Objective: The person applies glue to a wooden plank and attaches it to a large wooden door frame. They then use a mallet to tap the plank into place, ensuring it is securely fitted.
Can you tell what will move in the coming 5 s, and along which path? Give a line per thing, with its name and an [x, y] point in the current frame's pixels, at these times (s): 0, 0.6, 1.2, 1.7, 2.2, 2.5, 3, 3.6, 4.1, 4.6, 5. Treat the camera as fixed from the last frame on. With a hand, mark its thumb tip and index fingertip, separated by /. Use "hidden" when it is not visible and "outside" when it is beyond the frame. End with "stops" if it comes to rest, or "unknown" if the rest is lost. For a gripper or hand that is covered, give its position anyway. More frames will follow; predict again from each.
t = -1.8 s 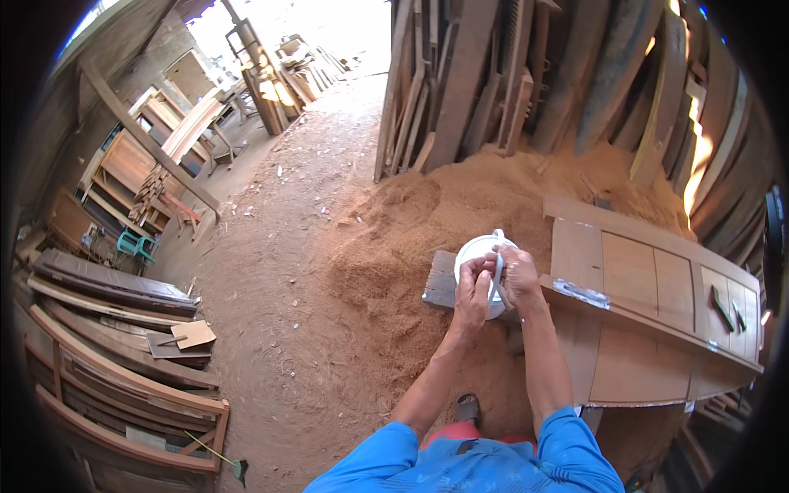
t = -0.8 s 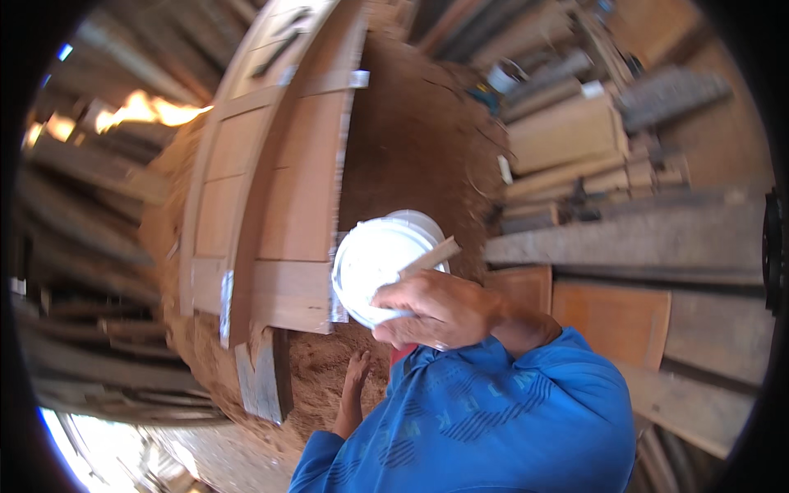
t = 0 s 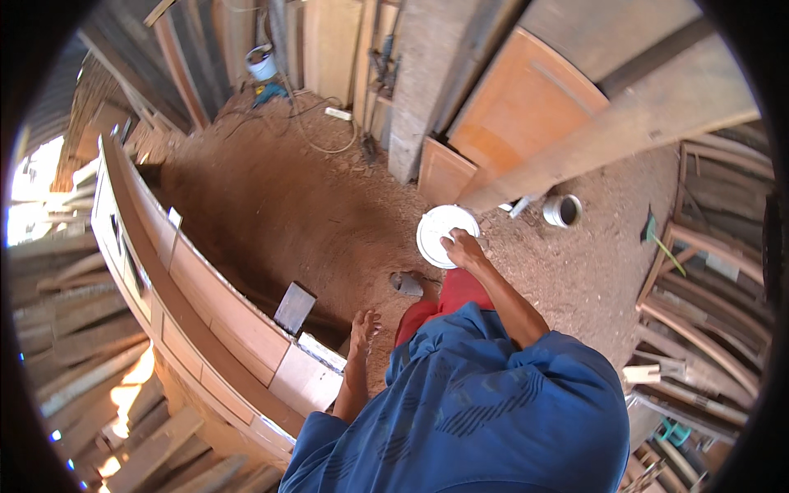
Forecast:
white lidded glue bucket: [446, 235] [498, 253] [507, 229] [505, 233] [487, 247] [476, 248] [483, 251] stops
wooden glue spreader stick: [451, 235] [492, 253] [514, 238] [511, 249] [478, 255] [456, 259] [472, 275] stops
blue-grey plank: [520, 206] [520, 206] [520, 206] [520, 206] [520, 206] [520, 206] [554, 167] [558, 175] [545, 171] [539, 173] [537, 183]
left hand: [371, 310]/[374, 310] [384, 332]/[383, 334] [383, 344]/[385, 347] [384, 337]/[383, 337] [417, 290]/[415, 291] [469, 246]/[467, 245] [498, 218]/[492, 214] [496, 197]/[486, 202] [491, 203]/[479, 200] [508, 216]/[495, 208] [512, 211]/[499, 208]
right hand: [441, 240]/[450, 238] [498, 259]/[503, 260] [509, 247]/[510, 244] [506, 251]/[506, 249] [484, 258]/[487, 259] [470, 261]/[472, 256] [544, 177]/[554, 168] [560, 180]/[562, 169] [548, 178]/[543, 170] [535, 183]/[540, 175] [511, 221]/[517, 212]

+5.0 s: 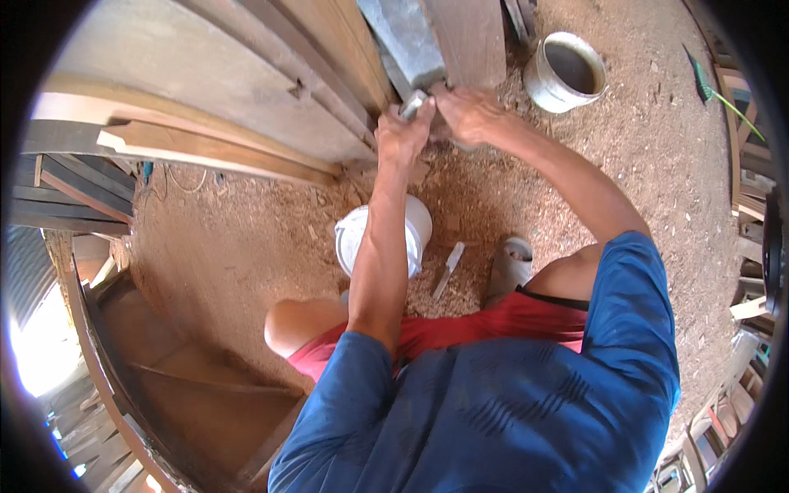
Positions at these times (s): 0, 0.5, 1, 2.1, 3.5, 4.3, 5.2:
wooden glue spreader stick: [449, 271] [449, 271] [449, 271] [449, 271] [482, 208] outside outside
small bent metal strip: [415, 105] [432, 99] [452, 94] [440, 88] [448, 105] stops
left hand: [434, 113]/[412, 125] [440, 105]/[426, 102] [420, 117]/[405, 111] [442, 101]/[408, 84] [386, 212]/[394, 198] [343, 158]/[330, 120] [328, 120]/[253, 95]
right hand: [445, 135]/[453, 111] [450, 121]/[459, 94] [451, 114]/[465, 94] [451, 106]/[456, 109] [469, 232]/[479, 233] [407, 53]/[407, 43] outside

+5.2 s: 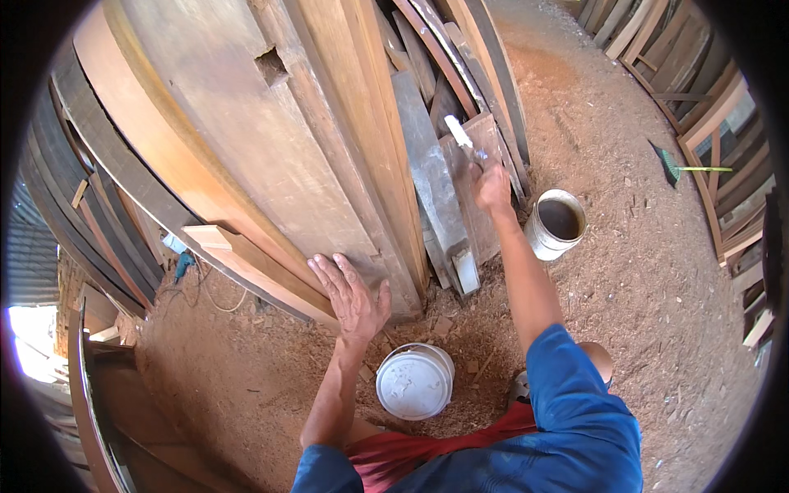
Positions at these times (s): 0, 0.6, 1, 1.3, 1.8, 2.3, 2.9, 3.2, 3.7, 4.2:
wooden glue spreader stick: [464, 142] [449, 147] [488, 182] [473, 125] [491, 171] [486, 174] [458, 165] [500, 166] [498, 119] [467, 118]
right hand: [476, 166]/[482, 158] [468, 157]/[466, 166] [497, 202]/[491, 208] [482, 154]/[484, 159] [496, 197]/[497, 195] [492, 193]/[499, 196] [476, 205]/[467, 173] [505, 194]/[504, 186] [498, 142]/[504, 135] [482, 156]/[482, 133]

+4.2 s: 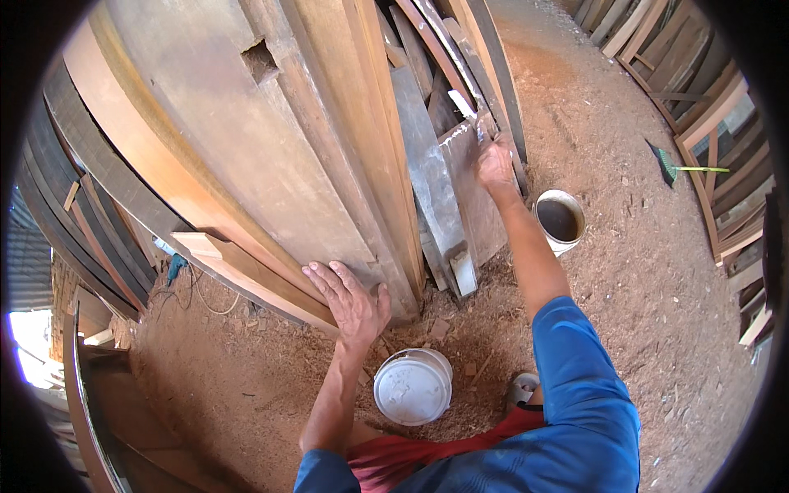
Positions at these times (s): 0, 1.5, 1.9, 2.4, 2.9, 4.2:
white lidded glue bucket: [413, 387] [413, 387] [413, 387] [413, 387] [413, 387] [478, 327]
wooden glue spreader stick: [469, 115] [484, 177] [445, 165] [433, 376] [474, 329] [474, 329]
left hand: [378, 287]/[329, 262] [376, 289]/[330, 261] [377, 291]/[336, 258] [368, 303]/[359, 276] [389, 343]/[381, 314] [445, 329]/[426, 319]
right hand: [483, 154]/[484, 130] [499, 198]/[491, 209] [473, 188]/[479, 186] [456, 373]/[446, 364] [438, 356]/[443, 345] [498, 338]/[507, 333]

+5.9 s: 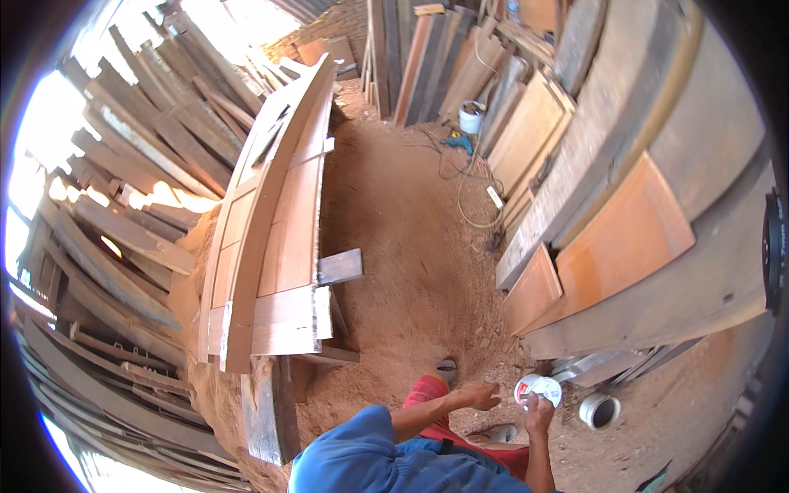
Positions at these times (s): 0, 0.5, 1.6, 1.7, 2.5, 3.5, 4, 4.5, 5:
long wooden plank with glued mortises: [265, 203] [265, 203] [265, 203] [265, 203] [288, 167] [329, 134] [355, 128] [370, 130] [373, 154]
left hand: [498, 402]/[494, 391] [439, 351]/[438, 343] [399, 189]/[398, 192] [401, 186]/[400, 188] [273, 219]/[263, 217] [333, 181]/[327, 196] [375, 195]/[375, 212] [383, 185]/[384, 216] [370, 171]/[371, 198]
right hand: [533, 394]/[527, 404] [521, 323]/[526, 327] [412, 186]/[408, 194] [412, 184]/[410, 192] [362, 128]/[364, 131] [333, 106]/[332, 120] [350, 107]/[351, 119] [363, 107]/[371, 118] [363, 104]/[370, 116]

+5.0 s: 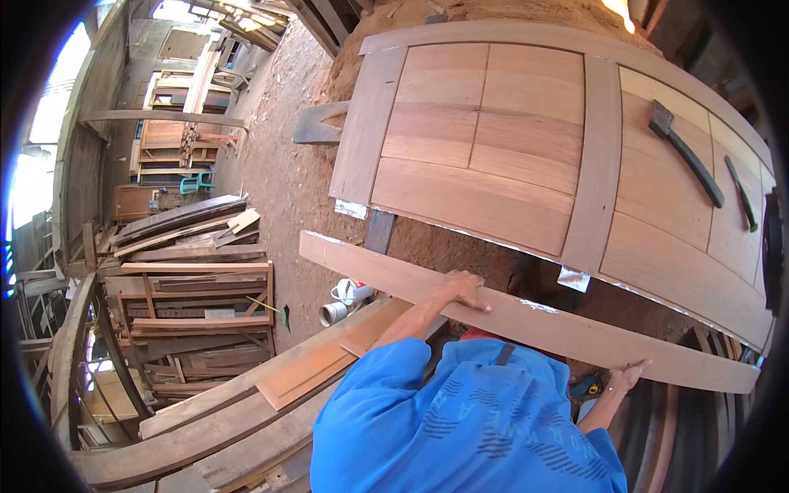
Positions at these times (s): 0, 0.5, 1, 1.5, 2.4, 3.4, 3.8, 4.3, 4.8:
long wooden plank with glued mortises: [536, 325] [556, 313] [567, 313] [573, 314] [572, 311] [583, 317] [571, 314] [576, 311] [652, 343]
dark mallet: [685, 152] [685, 152] [685, 152] [685, 152] [685, 152] [685, 152] [678, 152] [675, 213] [688, 359]
left hand: [489, 311]/[479, 288] [497, 296]/[487, 272] [508, 295]/[496, 271] [512, 295]/[501, 272] [517, 299]/[510, 277] [510, 298]/[504, 270] [513, 300]/[507, 271] [514, 294]/[507, 269] [606, 275]/[602, 277]
right hand: [653, 361]/[642, 351] [658, 354]/[646, 340] [663, 353]/[653, 344] [650, 350]/[645, 358] [660, 259]/[662, 265] [697, 192]/[703, 176] [687, 182]/[694, 169] [655, 236]/[658, 236] [708, 341]/[701, 342]

